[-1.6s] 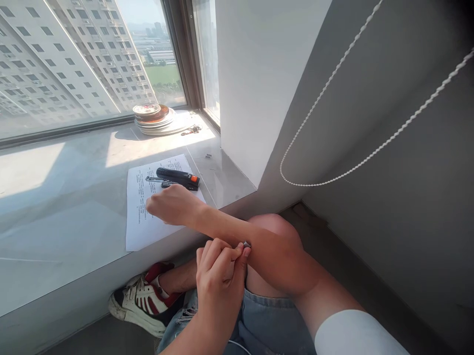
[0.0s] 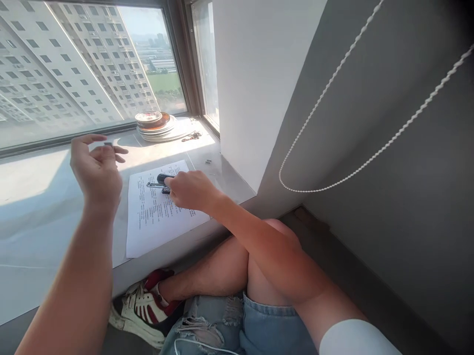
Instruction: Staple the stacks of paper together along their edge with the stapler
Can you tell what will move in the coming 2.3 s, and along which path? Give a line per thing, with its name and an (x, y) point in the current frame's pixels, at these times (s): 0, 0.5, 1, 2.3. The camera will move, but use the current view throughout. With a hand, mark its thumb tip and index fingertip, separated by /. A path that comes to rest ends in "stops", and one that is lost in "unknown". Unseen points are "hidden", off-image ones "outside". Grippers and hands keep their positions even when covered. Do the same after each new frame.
black stapler with orange button: (169, 181) (176, 186) (176, 184) (189, 173)
left hand: (113, 148)/(109, 141) (155, 164)/(157, 159) (155, 165)/(159, 164) (175, 180)/(177, 176)
right hand: (176, 189)/(176, 192) (193, 163)/(197, 165) (178, 188)/(183, 183) (192, 176)/(193, 171)

